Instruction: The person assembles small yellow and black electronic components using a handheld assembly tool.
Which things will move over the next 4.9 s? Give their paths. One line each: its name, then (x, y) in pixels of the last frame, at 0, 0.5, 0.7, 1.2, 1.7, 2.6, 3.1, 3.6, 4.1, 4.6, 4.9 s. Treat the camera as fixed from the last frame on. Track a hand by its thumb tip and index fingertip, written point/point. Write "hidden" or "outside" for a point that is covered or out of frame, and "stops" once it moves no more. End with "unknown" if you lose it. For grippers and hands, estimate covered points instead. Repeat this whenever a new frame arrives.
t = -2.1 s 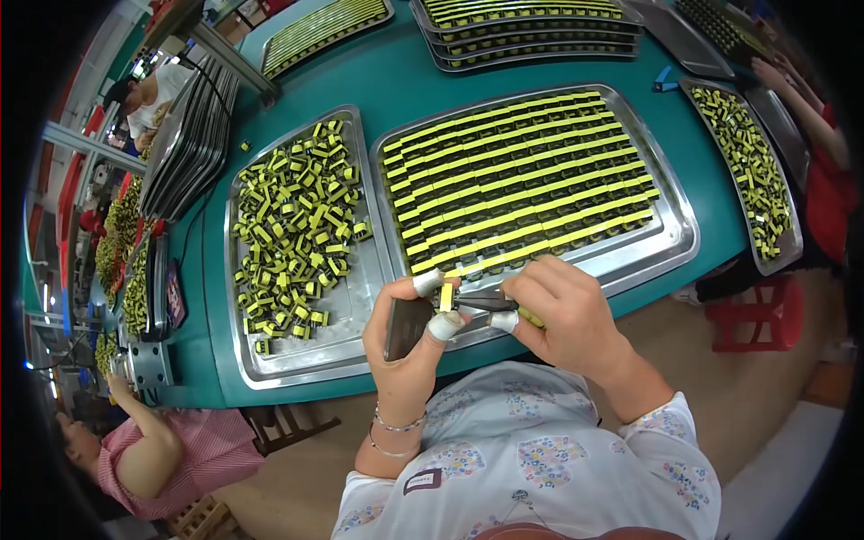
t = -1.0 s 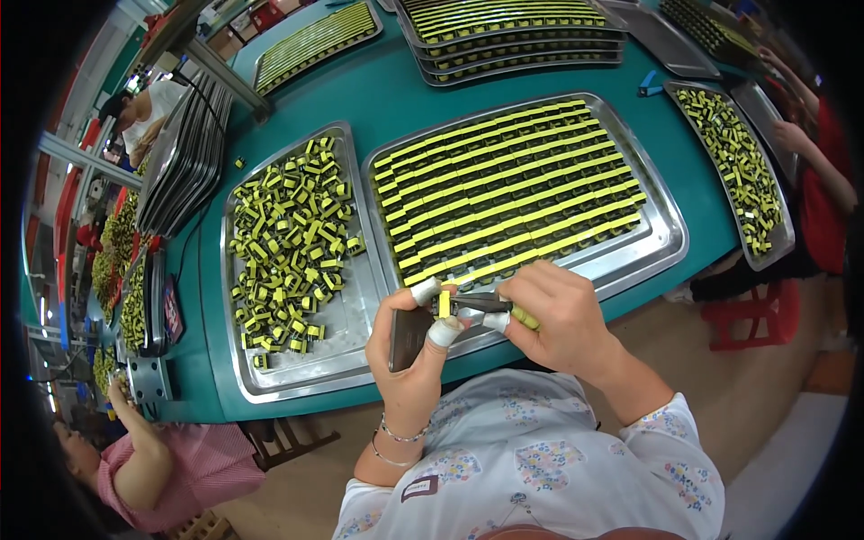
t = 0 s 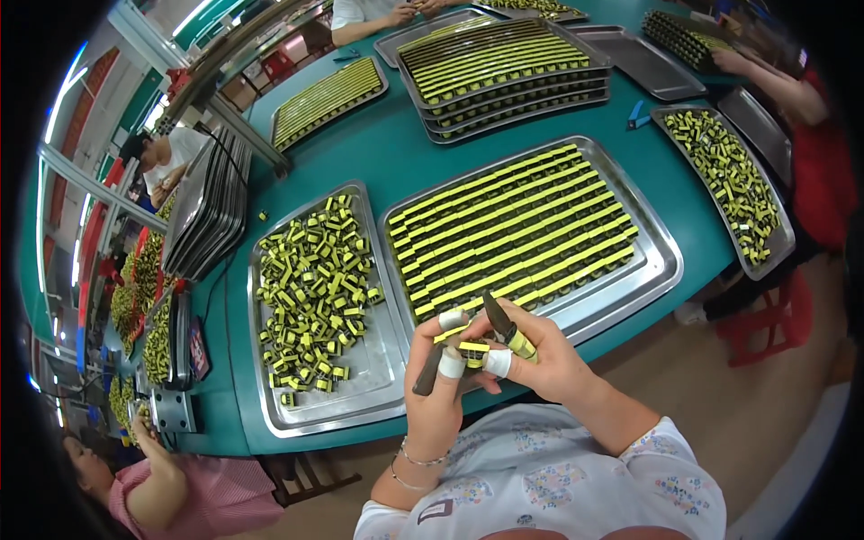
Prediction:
pliers with yellow-green handles: (508, 329) (520, 330) (518, 334) (501, 361) (505, 357) (511, 361) (505, 395) (487, 399) (667, 260) (643, 244) (637, 242)
dark square metal plate: (429, 369) (418, 346) (429, 338) (439, 341) (444, 347) (451, 343) (445, 364) (439, 383) (384, 377) (347, 370) (347, 366)
yellow and black component: (473, 354) (475, 340) (472, 336) (466, 350) (463, 353) (474, 354) (481, 383) (475, 383) (637, 244) (636, 247) hidden
left hand: (452, 347)/(457, 319) (344, 342)/(407, 284) (346, 341)/(419, 268) (360, 356)/(431, 268) (380, 364)/(439, 272) (431, 354)/(458, 275) (458, 350)/(472, 304) (445, 351)/(477, 316) (296, 375)/(283, 354) (349, 365)/(340, 339) (346, 361)/(338, 336)
right hand: (487, 360)/(468, 340) (481, 359)/(478, 325) (480, 353)/(472, 324) (497, 363)/(464, 333) (492, 371)/(468, 339) (495, 368)/(475, 342) (491, 381)/(475, 367) (483, 382)/(465, 366) (655, 267)/(650, 234) (651, 257)/(646, 234) (645, 254)/(642, 234)

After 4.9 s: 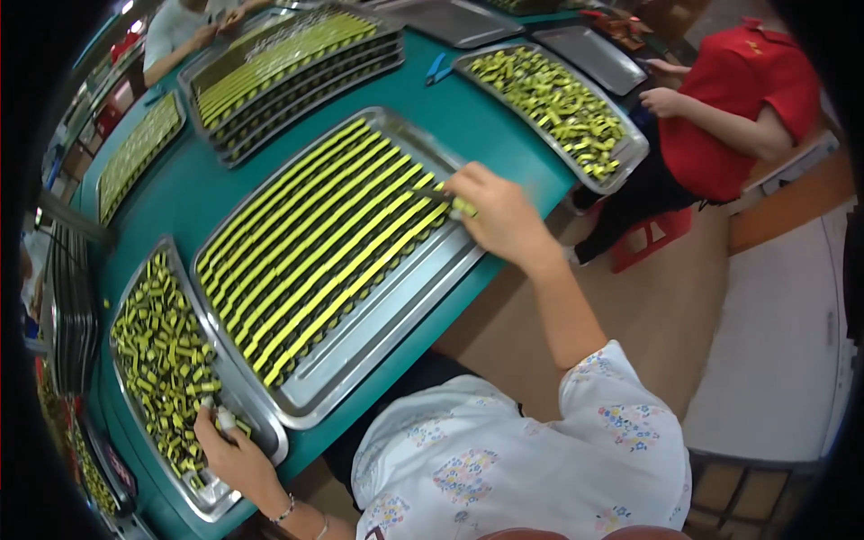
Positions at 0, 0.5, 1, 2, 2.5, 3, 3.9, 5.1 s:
pliers with yellow-green handles: (450, 201) (443, 253) (368, 372) (407, 321) (382, 366) (376, 374) (363, 389) (367, 412)
left hand: (221, 428)/(203, 407) (227, 420)/(202, 402) (220, 420)/(205, 405) (345, 405)/(340, 391) (311, 422)/(317, 398) (307, 403)/(307, 383) (168, 455)/(149, 440) (192, 450)/(172, 423)
right hand: (463, 211)/(452, 191) (449, 263)/(454, 250) (383, 376)/(375, 363) (424, 334)/(414, 332) (395, 346)/(396, 340) (380, 338)/(376, 328) (350, 421)/(359, 389) (352, 442)/(346, 413)

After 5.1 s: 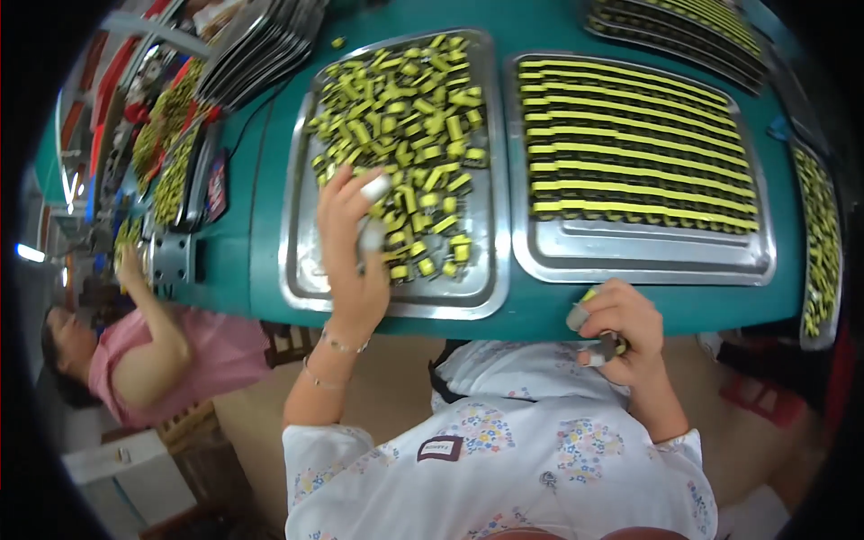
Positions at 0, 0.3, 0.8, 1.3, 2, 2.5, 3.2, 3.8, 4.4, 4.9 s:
pliers with yellow-green handles: (612, 346) (580, 330) (584, 307) (621, 273) (593, 315) (625, 302) (618, 297) (625, 296) (651, 292) (662, 283)
dark square metal plate: hidden (426, 278) (476, 292) (543, 310) (535, 294) (529, 283) (529, 289) (541, 293) (555, 293) (560, 284)
yellow and black component: hidden (432, 255) (523, 268) (582, 287) (527, 284) (566, 267) (571, 272) (581, 276) (591, 279) (623, 298)
left hand: (371, 224)/(380, 183) (422, 265)/(432, 220) (520, 272)/(523, 237) (577, 302)/(593, 257) (538, 302)/(527, 244) (575, 293)/(572, 239) (585, 296)/(566, 256) (600, 300)/(576, 255) (599, 286)/(587, 226) (581, 277)/(588, 231)
right hand: (571, 357)/(588, 328) (574, 342)/(577, 310) (565, 326)/(579, 298) (589, 297)/(575, 266) (571, 332)/(585, 293) (615, 322)/(626, 287) (626, 314)/(627, 285) (628, 309)/(632, 282) (616, 314)/(624, 284) (637, 305)/(617, 278)

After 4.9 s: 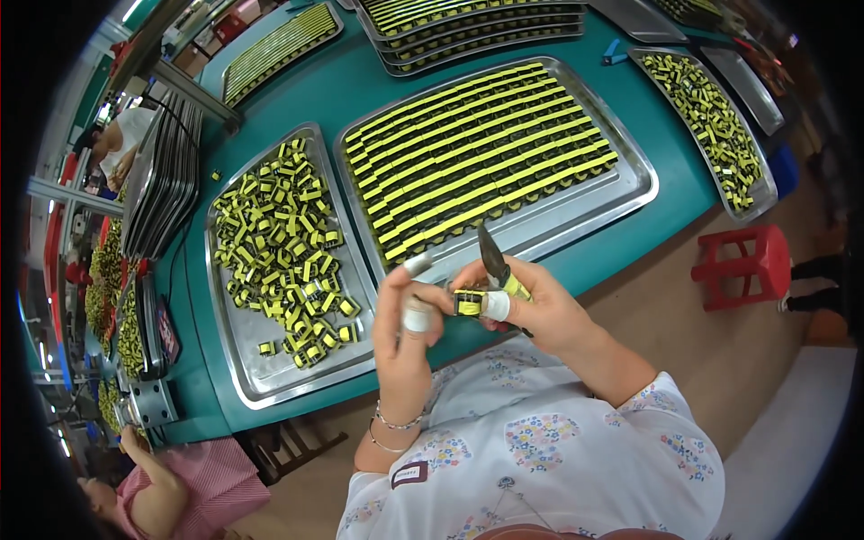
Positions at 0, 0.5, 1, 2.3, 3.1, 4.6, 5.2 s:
pliers with yellow-green handles: (501, 270) (492, 303) (478, 318) (477, 313) (476, 284) (422, 259) (419, 259)
dark square metal plate: (403, 319) (401, 310) (411, 320) hidden hidden (277, 360) (302, 359)
yellow and black component: (468, 302) (444, 310) (439, 317) hidden (431, 286) (412, 266) (405, 267)
yellow and black component: (267, 348) (267, 348) (267, 348) (267, 348) (267, 348) (276, 348) (319, 336)
left hand: (418, 305)/(416, 264) (322, 310)/(379, 242) (348, 357)/(378, 229) (383, 340)/(416, 246) (293, 349)/(278, 316) (286, 353)/(271, 335) (305, 346)/(311, 316)
right hand: (480, 302)/(459, 288) (464, 322)/(442, 296) (466, 330)/(437, 302) (458, 333)/(436, 313) (467, 294)/(436, 276) (444, 261)/(414, 247) (437, 261)/(412, 246)

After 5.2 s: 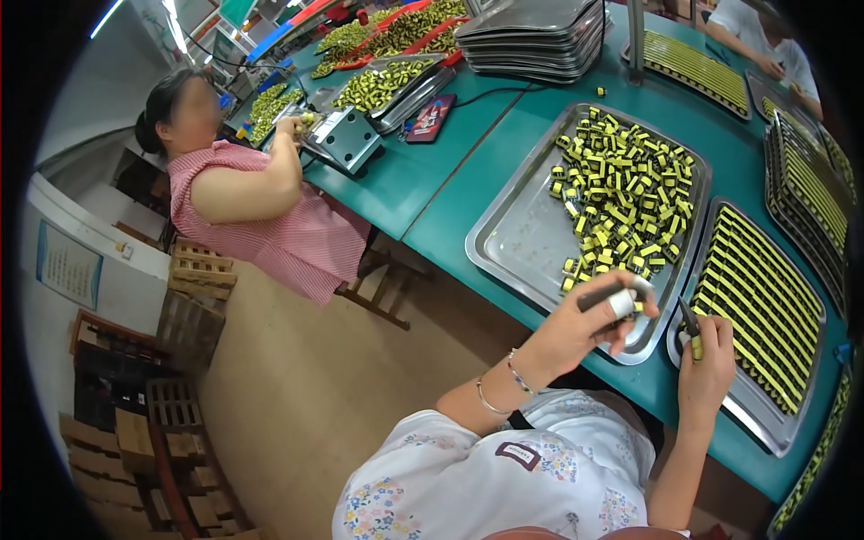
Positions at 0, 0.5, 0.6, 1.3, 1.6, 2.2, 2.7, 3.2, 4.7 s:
pliers with yellow-green handles: (693, 332) (721, 378) (697, 391) (699, 365) (693, 370) (685, 369) (677, 370) (682, 369) (687, 374)
dark square metal plate: (599, 296) (632, 315) (637, 314) (645, 311) (644, 329) (636, 333) (635, 339) (636, 336) (672, 336)
yellow and black component: (636, 302) (670, 322) (677, 320) (681, 319) (680, 334) (673, 333) (671, 337) (671, 338) (672, 352)
left hand: (624, 296)/(641, 284) (666, 333)/(679, 306) (671, 326)/(684, 300) (674, 325)/(679, 299) (677, 342)/(673, 309) (668, 352)/(667, 316) (671, 356)/(668, 321) (668, 354)/(665, 322) (656, 303)/(689, 273)
right hand: (695, 346)/(702, 322) (700, 375)/(705, 368) (684, 391)/(684, 384) (695, 381)/(710, 351) (684, 382)/(702, 358) (676, 385)/(696, 358) (676, 389)/(690, 368) (675, 383)/(693, 363) (664, 376)/(684, 342)

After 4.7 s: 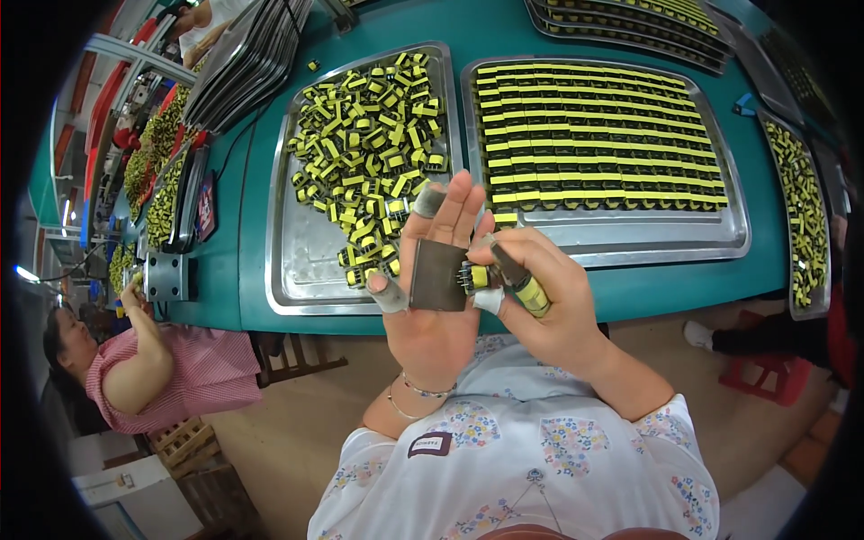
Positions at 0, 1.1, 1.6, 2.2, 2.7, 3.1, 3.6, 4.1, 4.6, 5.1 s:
pliers with yellow-green handles: (520, 281) (512, 285) (470, 288) (483, 281) (480, 277) (442, 282) (447, 288) (453, 314) (446, 340) (496, 340)
dark square metal plate: (439, 275) (458, 292) (430, 297) hidden hidden hidden hidden hidden hidden hidden
yellow and black component: (474, 277) (476, 290) (454, 299) hidden hidden hidden hidden hidden hidden hidden
left hand: (358, 278)/(431, 185) (393, 315)/(452, 193) (357, 296)/(431, 212) (388, 236)/(427, 180) (429, 278)/(483, 195) (400, 278)/(428, 195) (413, 252)/(450, 190) (399, 246)/(446, 216) (438, 280)/(462, 249) (441, 289)/(494, 246)
right hand: (497, 299)/(482, 256) (498, 307)/(490, 275) (480, 308)/(478, 274) (482, 301)/(487, 276) (479, 300)/(483, 277) (450, 303)/(448, 283) (450, 311)/(451, 285) (446, 322)/(444, 303) (472, 329)/(458, 318) (502, 329)/(467, 312)

